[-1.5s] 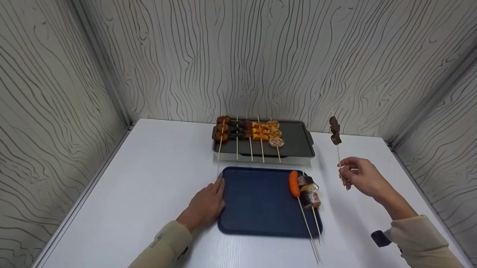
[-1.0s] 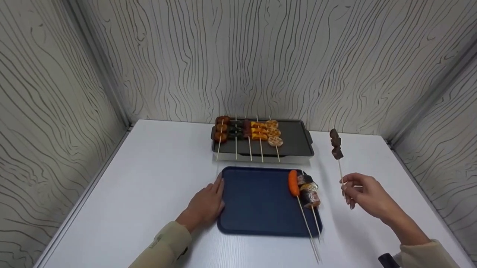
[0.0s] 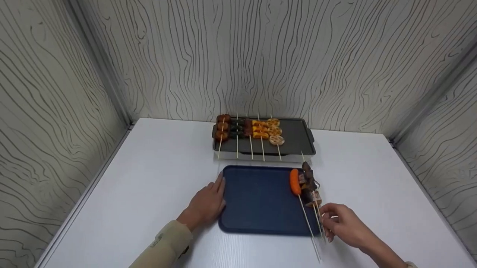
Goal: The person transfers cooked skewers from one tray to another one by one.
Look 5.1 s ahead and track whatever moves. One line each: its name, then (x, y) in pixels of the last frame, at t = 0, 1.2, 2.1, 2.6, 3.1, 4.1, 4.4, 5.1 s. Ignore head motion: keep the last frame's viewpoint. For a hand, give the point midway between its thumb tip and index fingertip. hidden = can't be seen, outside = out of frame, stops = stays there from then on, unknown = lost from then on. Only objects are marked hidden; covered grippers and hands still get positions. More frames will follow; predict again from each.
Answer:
dark brown meat skewer: (309, 179) (287, 187) stops
lotus root skewer: (275, 132) (275, 132) (275, 132) (275, 132) (275, 132) (275, 132) (276, 132) (289, 129)
right hand: (324, 225) (301, 230) (303, 227) (322, 187) (319, 159) (287, 159) (288, 159) (301, 159)

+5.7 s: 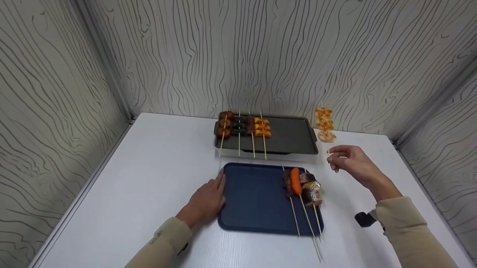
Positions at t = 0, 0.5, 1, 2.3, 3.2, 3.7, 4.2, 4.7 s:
lotus root skewer: (325, 125) (334, 135) (324, 155) (282, 187) stops
right hand: (333, 163) (343, 176) (335, 200) (293, 230) (287, 229) (312, 210) (329, 214) (322, 219)

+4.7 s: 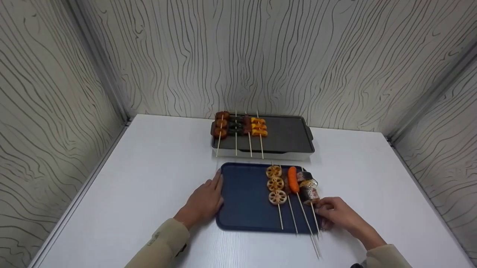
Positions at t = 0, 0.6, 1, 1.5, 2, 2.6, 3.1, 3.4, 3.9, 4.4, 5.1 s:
yellow-orange roll skewer: (259, 127) (259, 127) (259, 127) (259, 127) (259, 127) (259, 127) (259, 127) (265, 124) (266, 127) (267, 148) (267, 177)
left hand: (227, 192) (228, 189) (249, 183) (268, 164) (270, 155) (271, 158) (269, 159) (270, 160) (272, 168) (272, 189) (270, 219)

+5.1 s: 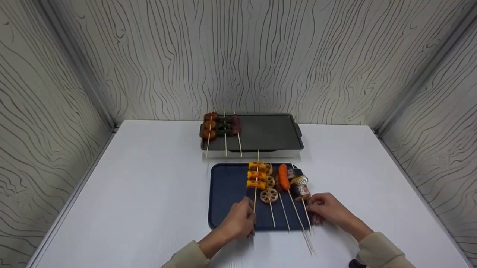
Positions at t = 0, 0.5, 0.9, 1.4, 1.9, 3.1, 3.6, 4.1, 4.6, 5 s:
red meat skewer: (236, 125) (236, 125) (236, 125) (236, 125) (236, 125) (236, 125) (237, 124) (243, 115) (251, 118) (252, 124)
left hand: (262, 218) (262, 223) (265, 221) (265, 219) (256, 195) (246, 148) (244, 152) (250, 145) (258, 150) (259, 160)

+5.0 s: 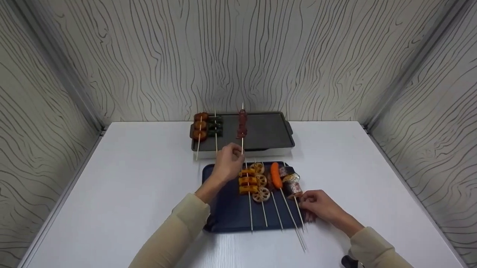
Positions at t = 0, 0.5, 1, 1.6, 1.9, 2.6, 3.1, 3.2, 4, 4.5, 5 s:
red meat skewer: (242, 124) (242, 149) (241, 173) (235, 182) stops
left hand: (250, 159) (249, 186) (248, 212) (244, 218) (245, 217) (246, 212) (234, 181) (231, 172) (225, 147) (220, 153) (225, 150)

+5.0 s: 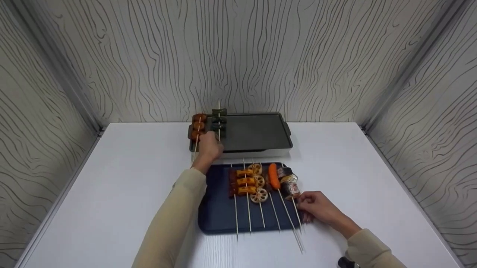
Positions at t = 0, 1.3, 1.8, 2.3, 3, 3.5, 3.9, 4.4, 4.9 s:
green pepper skewer: (219, 120) (229, 138) (228, 164) (225, 182) stops
left hand: (223, 151) (235, 171) (236, 201) (232, 217) (230, 218) (227, 211) (211, 180) (200, 152) (202, 153)

